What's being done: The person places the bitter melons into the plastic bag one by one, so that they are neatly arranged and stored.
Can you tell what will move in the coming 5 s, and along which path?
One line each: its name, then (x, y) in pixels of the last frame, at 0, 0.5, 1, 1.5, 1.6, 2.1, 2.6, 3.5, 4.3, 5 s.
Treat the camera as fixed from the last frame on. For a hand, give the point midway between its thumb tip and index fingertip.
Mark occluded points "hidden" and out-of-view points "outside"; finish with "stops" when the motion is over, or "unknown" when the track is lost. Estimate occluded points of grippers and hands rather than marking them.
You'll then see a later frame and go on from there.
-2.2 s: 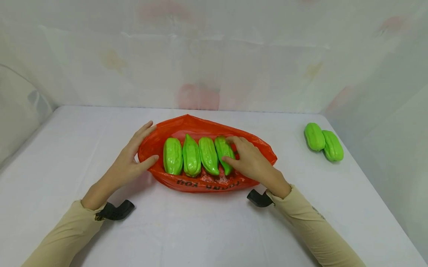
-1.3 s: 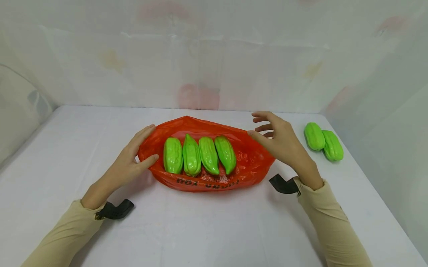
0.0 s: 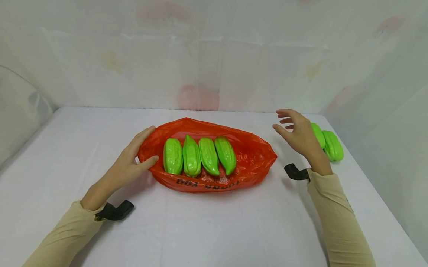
green bitter melon: (316, 136) (316, 136) (316, 136) (316, 136) (316, 136) (313, 136) (312, 136) (305, 137) stops
right hand: (272, 119) (286, 116) (296, 119) (301, 123) (302, 124) (306, 127) (306, 130) (300, 132) (299, 135) (297, 134)

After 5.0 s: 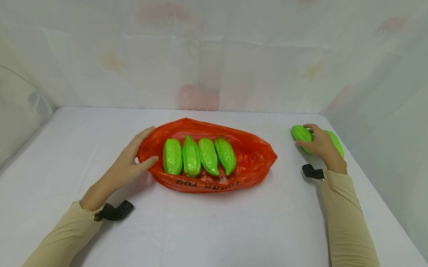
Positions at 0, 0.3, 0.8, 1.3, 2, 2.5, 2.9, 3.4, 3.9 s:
green bitter melon: (303, 138) (302, 136) (297, 134) (292, 132) (284, 129) (281, 128) (278, 126) (275, 126) (270, 125)
right hand: (297, 134) (296, 133) (291, 131) (285, 129) (276, 126) (274, 125) (270, 124) (267, 123) (262, 123)

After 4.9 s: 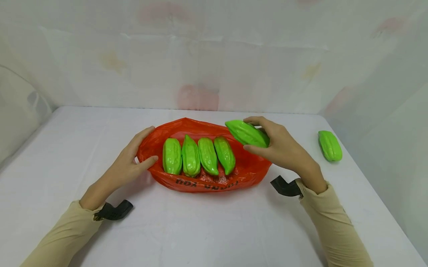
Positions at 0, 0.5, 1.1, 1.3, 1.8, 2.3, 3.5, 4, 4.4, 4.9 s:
green bitter melon: (248, 134) (234, 143) (231, 147) (232, 146) (237, 146) (240, 147) (241, 151) stops
right hand: (241, 135) (227, 145) (224, 149) (225, 148) (230, 146) (233, 145) (237, 145) (247, 138) (254, 135) (265, 131)

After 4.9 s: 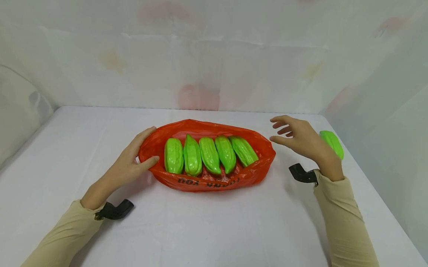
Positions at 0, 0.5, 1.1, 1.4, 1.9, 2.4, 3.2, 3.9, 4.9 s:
green bitter melon: (332, 145) (332, 145) (332, 145) (332, 145) (332, 145) (332, 145) (332, 145) (329, 145) (310, 135)
right hand: (267, 131) (274, 129) (286, 128) (293, 126) (302, 126) (310, 127) (320, 131) (324, 137) (303, 128)

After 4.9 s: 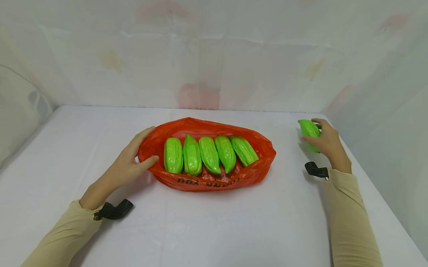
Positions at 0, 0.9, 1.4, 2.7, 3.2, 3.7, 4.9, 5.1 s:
green bitter melon: (311, 135) (298, 130) (292, 126) (277, 124) (270, 125) (260, 128) (230, 144) (225, 147)
right hand: (305, 128) (292, 126) (286, 125) (271, 122) (266, 123) (256, 128) (224, 146) (220, 150)

